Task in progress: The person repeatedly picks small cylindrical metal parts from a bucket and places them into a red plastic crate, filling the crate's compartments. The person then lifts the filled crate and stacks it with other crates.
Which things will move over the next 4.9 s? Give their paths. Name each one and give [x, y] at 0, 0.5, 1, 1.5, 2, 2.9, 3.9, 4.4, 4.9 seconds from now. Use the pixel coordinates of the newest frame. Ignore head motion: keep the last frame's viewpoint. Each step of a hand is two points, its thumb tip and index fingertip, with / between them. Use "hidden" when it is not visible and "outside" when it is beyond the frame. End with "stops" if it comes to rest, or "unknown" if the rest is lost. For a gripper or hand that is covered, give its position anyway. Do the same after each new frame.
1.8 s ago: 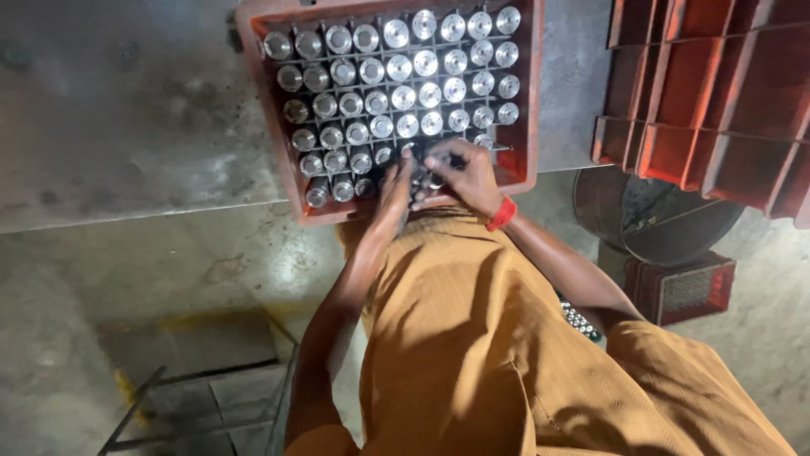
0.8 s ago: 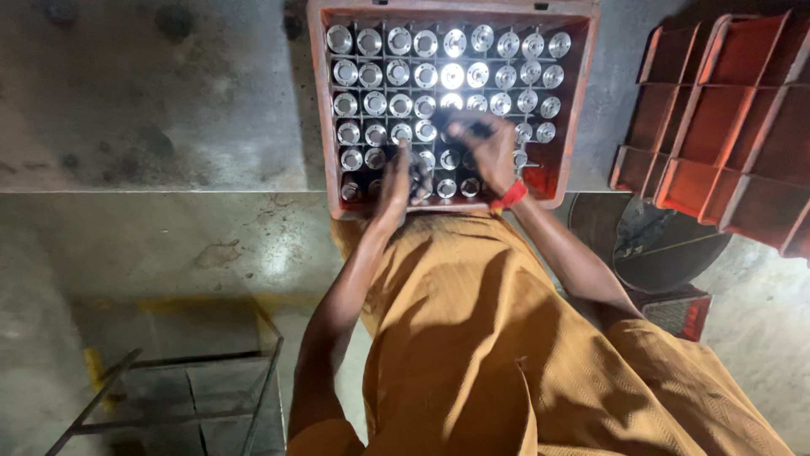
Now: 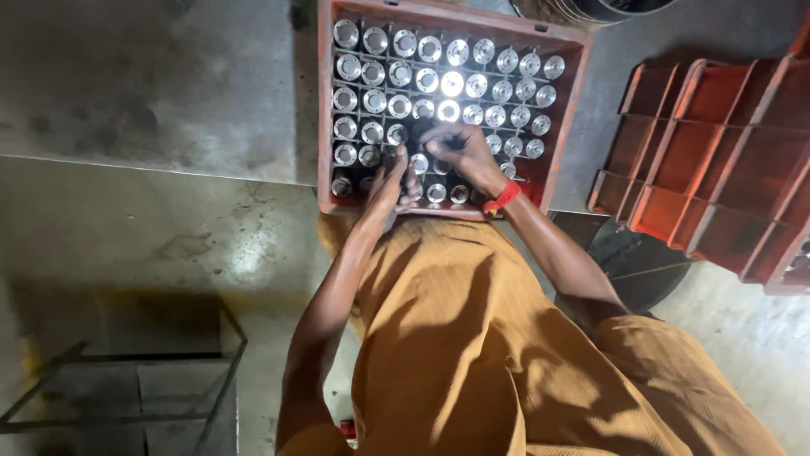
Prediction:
handful of small dark metal parts: [406, 181] [382, 182] [392, 176] [375, 185] [409, 185] [426, 187] [413, 185] [395, 184] [406, 188]
left hand: [403, 146]/[408, 182] [376, 157]/[388, 166] [401, 164]/[405, 147] [375, 160]/[381, 163] [418, 175]/[419, 154] [437, 176]/[436, 156] [419, 169]/[420, 159] [388, 158]/[404, 167] [411, 168]/[417, 168]
right hand: [422, 154]/[419, 144] [452, 92]/[454, 87] [427, 144]/[421, 137] [455, 47]/[460, 39] [420, 177]/[418, 166] [441, 183]/[433, 177] [434, 175]/[433, 167] [478, 70]/[483, 69] [449, 147]/[456, 134]

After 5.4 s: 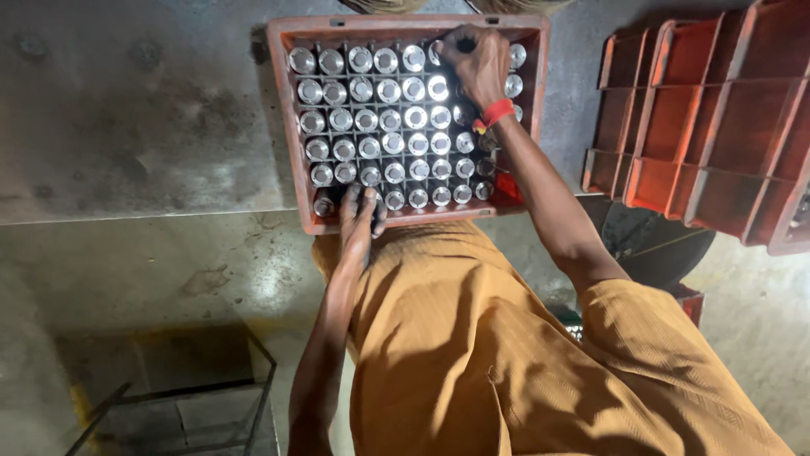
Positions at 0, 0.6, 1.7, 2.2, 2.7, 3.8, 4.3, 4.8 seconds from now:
handful of small dark metal parts: [375, 210] [395, 203] hidden hidden hidden hidden hidden hidden
handful of small dark metal parts: hidden hidden hidden hidden hidden [397, 175] [438, 182] [420, 183]
left hand: [372, 191]/[373, 187] [391, 179]/[404, 181] [366, 175]/[353, 175] [368, 175]/[363, 184] [365, 184]/[362, 182] [384, 150]/[403, 157] [434, 160]/[442, 173] [414, 160]/[427, 161]
right hand: [436, 44]/[445, 40] [444, 178]/[447, 161] unknown

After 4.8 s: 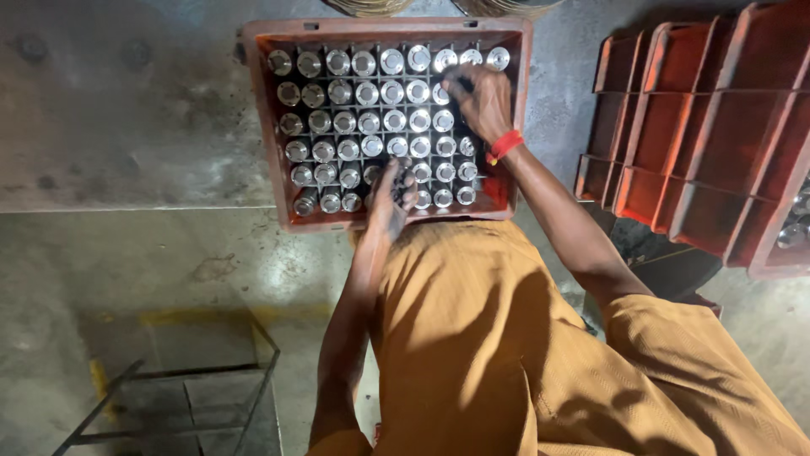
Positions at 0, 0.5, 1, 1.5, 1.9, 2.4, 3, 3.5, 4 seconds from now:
handful of small dark metal parts: [400, 186] [419, 184] [396, 183] [399, 185] [422, 183] [418, 183] [415, 176] [428, 176] [415, 177]
left hand: [394, 162]/[408, 164] [421, 162]/[424, 147] [390, 162]/[403, 160] [395, 160]/[403, 151] [426, 158]/[431, 153] [417, 157]/[431, 147] [405, 157]/[420, 156] [438, 154]/[434, 135] [407, 151]/[418, 154]
right hand: [447, 79]/[450, 75] [433, 158]/[430, 153] [467, 53]/[479, 38] [441, 60]/[446, 52] [460, 167]/[461, 150] [465, 145]/[470, 141] [475, 121]/[477, 114] [448, 152]/[443, 144] [473, 82]/[475, 75]

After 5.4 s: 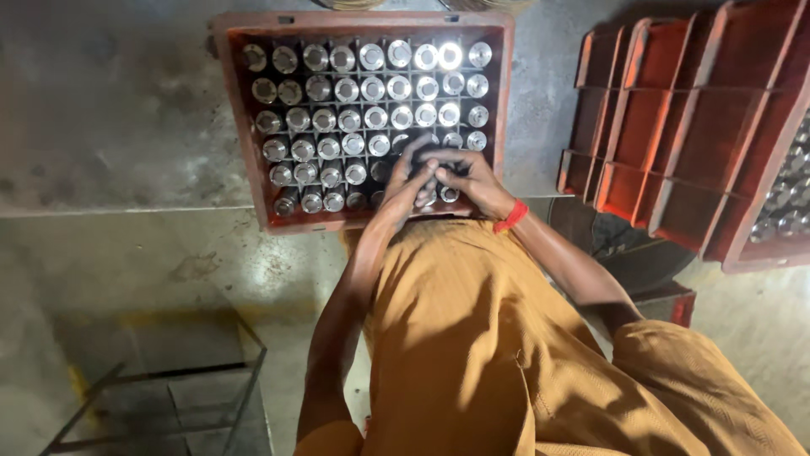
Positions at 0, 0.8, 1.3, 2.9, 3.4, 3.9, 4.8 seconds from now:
left hand: [433, 165]/[429, 145] [416, 156]/[421, 149] [413, 152]/[416, 147] [273, 137]/[240, 139] [251, 93]/[251, 124] [244, 95]/[244, 138] [247, 104]/[245, 134]
right hand: [436, 169]/[428, 156] [475, 138]/[478, 129] [476, 125]/[480, 118] [470, 71]/[477, 61] unknown

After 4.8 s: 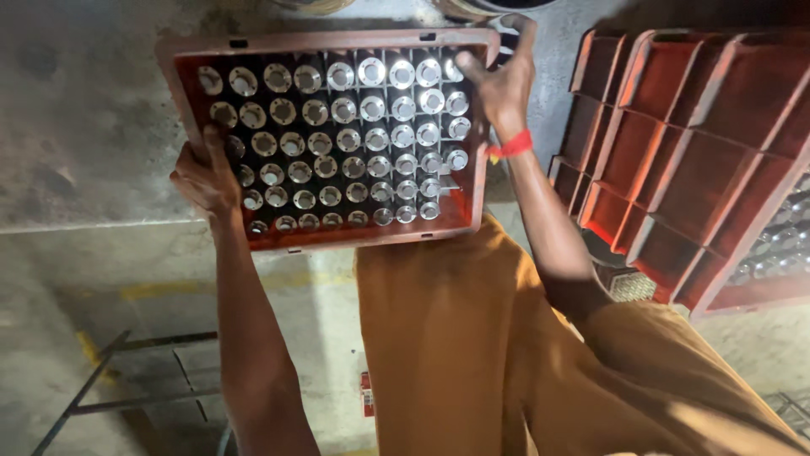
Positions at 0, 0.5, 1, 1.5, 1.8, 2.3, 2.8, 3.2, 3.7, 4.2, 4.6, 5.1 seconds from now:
pale cylindrical tapping rod: hidden hidden [552, 36] [469, 191] [475, 225] [446, 206] [473, 178] [475, 132] [465, 94] [449, 67] [479, 59] [405, 62]
left hand: [210, 124]/[212, 150] [218, 126]/[216, 151] [224, 126]/[223, 145] [221, 119]/[219, 130] [215, 115]/[220, 134] [212, 113]/[215, 128] [212, 112]/[215, 133] [216, 113]/[212, 125] [222, 112]/[212, 129] [220, 112]/[216, 136] [222, 115]/[221, 141] [227, 119]/[220, 134]

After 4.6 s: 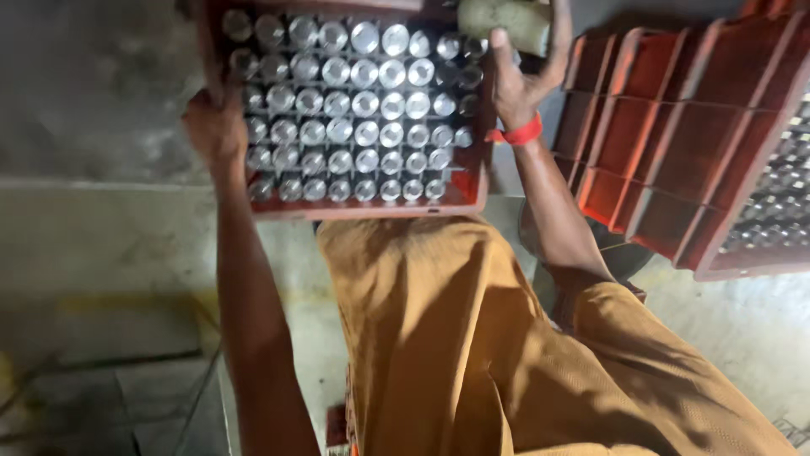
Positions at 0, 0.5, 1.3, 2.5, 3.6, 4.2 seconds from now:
pale cylindrical tapping rod: [504, 22] [435, 20] [424, 100] [433, 169] [377, 168] [356, 182]
left hand: [238, 68]/[228, 102] [242, 75]/[229, 95] [241, 68]/[233, 89] stops
right hand: [486, 37]/outside [416, 41]/[441, 4] [414, 117]/[427, 90] [429, 178]/[450, 157] [371, 183]/[373, 160] [347, 195]/[347, 174]

